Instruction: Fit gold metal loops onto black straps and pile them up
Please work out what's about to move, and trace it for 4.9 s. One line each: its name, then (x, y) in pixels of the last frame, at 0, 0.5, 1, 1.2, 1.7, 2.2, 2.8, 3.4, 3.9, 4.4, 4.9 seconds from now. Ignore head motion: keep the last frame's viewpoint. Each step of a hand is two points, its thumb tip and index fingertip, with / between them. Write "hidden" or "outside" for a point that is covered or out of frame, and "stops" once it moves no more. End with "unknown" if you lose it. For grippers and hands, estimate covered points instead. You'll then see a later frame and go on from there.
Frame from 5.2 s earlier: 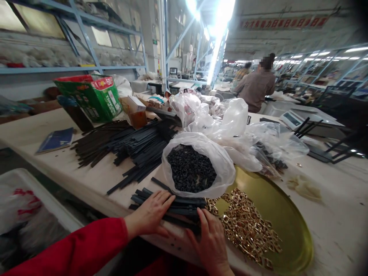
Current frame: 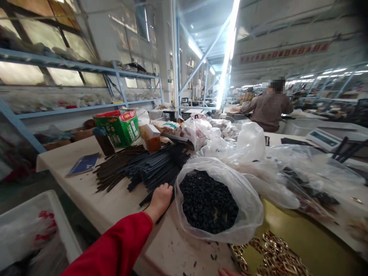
black strap: (156, 199) (158, 195) outside outside (202, 261) outside (178, 241) (181, 245) (190, 250) outside outside
small black keeper loop: hidden hidden hidden hidden hidden hidden hidden (210, 219) (216, 228) (207, 275) outside
left hand: (172, 191)/(171, 191) (156, 210)/(160, 209) outside outside (204, 267)/(210, 270) (183, 275)/outside (187, 238)/(181, 236) (187, 239)/(192, 238) (194, 249)/(196, 250) outside outside

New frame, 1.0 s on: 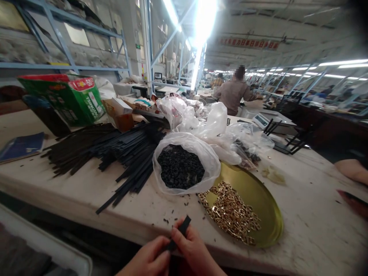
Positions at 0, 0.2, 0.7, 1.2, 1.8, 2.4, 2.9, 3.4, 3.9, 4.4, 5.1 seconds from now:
black strap: (174, 242) (174, 223) (177, 208) (176, 219) (158, 196) (160, 202) (168, 201) (174, 219) (177, 227) (167, 243) (188, 225)
small black keeper loop: hidden hidden hidden hidden hidden (183, 182) (188, 183) (181, 213) (192, 216) hidden hidden
left hand: (176, 244)/(175, 252) (179, 225)/(181, 229) (179, 210)/(183, 212) (163, 219)/(159, 229) (166, 192)/(161, 193) (165, 196)/(170, 195) (171, 200)/(173, 201) (177, 216)/(176, 226) (176, 229)/(181, 233) (172, 242)/(178, 240) (182, 224)/(183, 218)
right hand: (176, 223)/(177, 229) (199, 203)/(196, 205) (206, 196)/(201, 195) (215, 204)/(217, 211) (188, 216)/(186, 215) (186, 183)/(184, 183) (190, 185)/(190, 182) (182, 210)/(181, 210) (193, 212)/(191, 213) (193, 216)/(193, 219) (183, 223)/(183, 227)

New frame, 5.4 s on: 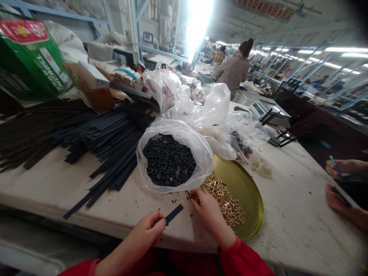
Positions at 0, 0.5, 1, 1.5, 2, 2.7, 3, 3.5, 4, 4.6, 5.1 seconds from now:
black strap: (167, 219) (171, 227) (170, 229) (167, 230) (160, 231) (159, 249) (158, 271) (163, 270) (160, 218) (155, 213) (148, 219)
gold metal buckle loop: hidden (191, 195) (190, 206) (166, 227) (157, 231) (155, 244) (156, 248) (156, 244) hidden hidden hidden
left hand: (169, 220)/(164, 228) (171, 231)/(169, 235) (173, 232)/(169, 242) (164, 234)/(165, 242) (161, 234)/(157, 244) (158, 251)/(154, 258) (158, 253)/(153, 260) (155, 250)/(151, 260) (159, 222)/(162, 220) (156, 214)/(156, 220) (152, 218)/(152, 223)
right hand: (194, 199)/(191, 197) (196, 202)/(191, 199) (193, 209)/(193, 203) (169, 225)/(170, 223) (161, 228)/(163, 233) (156, 252)/(160, 244) (155, 259)/(159, 247) (161, 249)/(164, 248) (169, 203)/(167, 205) (177, 180)/(176, 181) (176, 179)/(173, 176)

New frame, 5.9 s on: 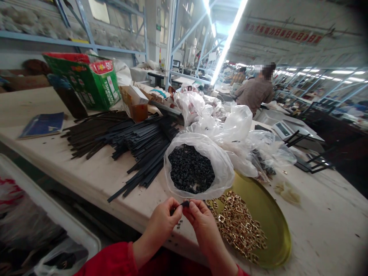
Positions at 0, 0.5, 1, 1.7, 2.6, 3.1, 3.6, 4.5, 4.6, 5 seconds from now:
black strap: (181, 205) (183, 207) (184, 214) (185, 221) (183, 250) (177, 242) (183, 260) (183, 275) (184, 271) (185, 273)
gold metal buckle loop: hidden hidden hidden hidden (188, 240) (196, 236) hidden hidden hidden hidden
small black keeper loop: (187, 203) (188, 202) (188, 210) (190, 218) (186, 243) (187, 240) (184, 258) hidden hidden hidden
left hand: (183, 206)/(180, 213) (185, 208)/(182, 216) (186, 213)/(187, 221) (183, 228)/(189, 221) (183, 238)/(181, 241) (181, 249)/(187, 244) (184, 265)/(192, 256) outside outside outside
right hand: (191, 203)/(190, 203) (190, 206)/(191, 199) (191, 213)/(190, 209) (192, 220)/(189, 221) (187, 247)/(186, 238) (190, 232)/(197, 235) (189, 256)/(188, 259) outside/(181, 269) (189, 275)/(180, 269) (190, 273)/(183, 258)

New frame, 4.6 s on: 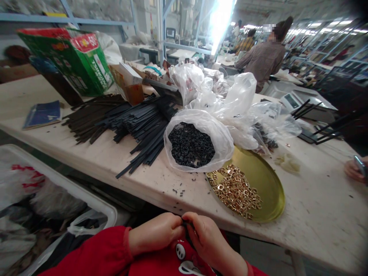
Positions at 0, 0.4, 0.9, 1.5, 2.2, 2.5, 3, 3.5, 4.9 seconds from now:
black strap: (184, 225) (185, 225) (185, 230) (184, 232) (183, 233) (184, 235) (183, 241) (185, 245) (161, 177)
left hand: (183, 232)/(180, 246) (183, 232)/(182, 243) (183, 234)/(175, 248) (181, 234)/(179, 243) (180, 235)/(176, 245) (183, 239)/(178, 252) (181, 243)/(177, 255) (184, 242)/(178, 259) (175, 181)/(171, 182)
right hand: (188, 227)/(181, 223) (190, 226)/(183, 216) (190, 234)/(183, 225) (190, 233)/(189, 233) (189, 228)/(189, 235) (189, 233)/(188, 239) (187, 239)/(186, 246) (189, 238)/(188, 245) (188, 187)/(187, 190)

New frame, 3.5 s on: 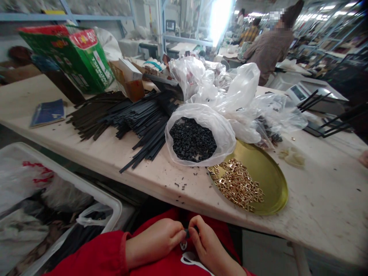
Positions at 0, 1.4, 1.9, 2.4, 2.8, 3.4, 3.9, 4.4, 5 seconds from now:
black strap: (186, 233) (164, 172) (165, 171) stops
black strap: hidden hidden (145, 146) (164, 183) (160, 177) (175, 167) (184, 170) (181, 170) (183, 173)
small black keeper loop: hidden hidden hidden hidden hidden (194, 150) (195, 155) (190, 163) (189, 169)
left hand: (186, 232)/(181, 247) (176, 175)/(173, 176) (153, 141)/(153, 144) (168, 163)/(170, 162) (174, 161)/(177, 163) (179, 164)/(181, 168) (185, 167)/(188, 172) (183, 171)/(184, 178) (184, 173)/(185, 182)
right hand: (191, 228)/(189, 234) (189, 180)/(189, 184) unknown

